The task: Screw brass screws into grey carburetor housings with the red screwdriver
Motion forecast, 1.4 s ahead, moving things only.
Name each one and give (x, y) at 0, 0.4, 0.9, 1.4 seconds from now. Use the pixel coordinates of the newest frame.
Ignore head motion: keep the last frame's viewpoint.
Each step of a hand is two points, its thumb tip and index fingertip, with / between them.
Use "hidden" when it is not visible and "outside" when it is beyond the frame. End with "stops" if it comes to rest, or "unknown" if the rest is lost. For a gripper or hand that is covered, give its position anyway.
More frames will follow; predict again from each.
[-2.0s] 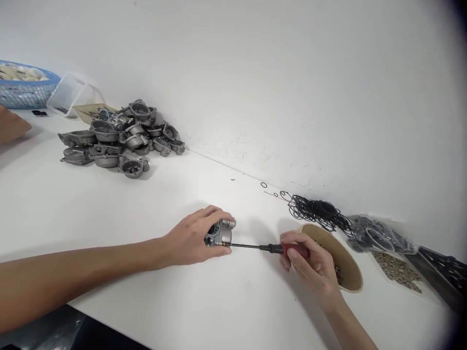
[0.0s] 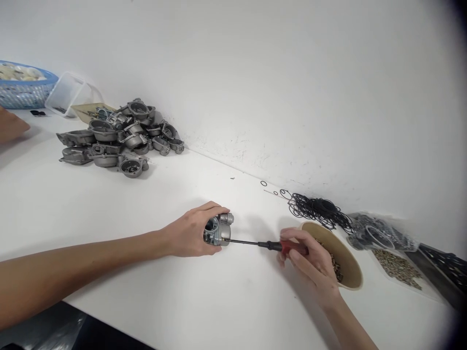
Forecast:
right hand: (291, 244)/(283, 241) (288, 242)/(283, 242) (284, 243)/(277, 239) (284, 243)/(274, 244)

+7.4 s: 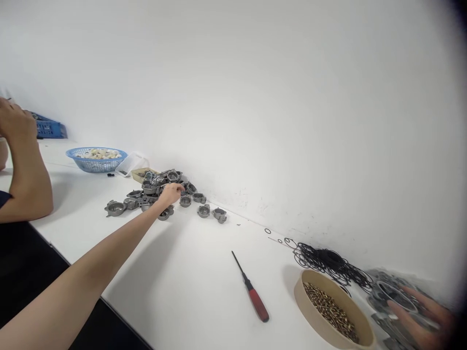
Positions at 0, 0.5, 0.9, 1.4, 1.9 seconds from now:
red-handled screwdriver: (251, 290) (251, 290) (251, 290) (250, 287) (258, 270)
left hand: (184, 195)/(183, 192) (181, 199)/(180, 195) (189, 200)/(188, 197) (190, 202)/(188, 198) (205, 205)/(206, 199)

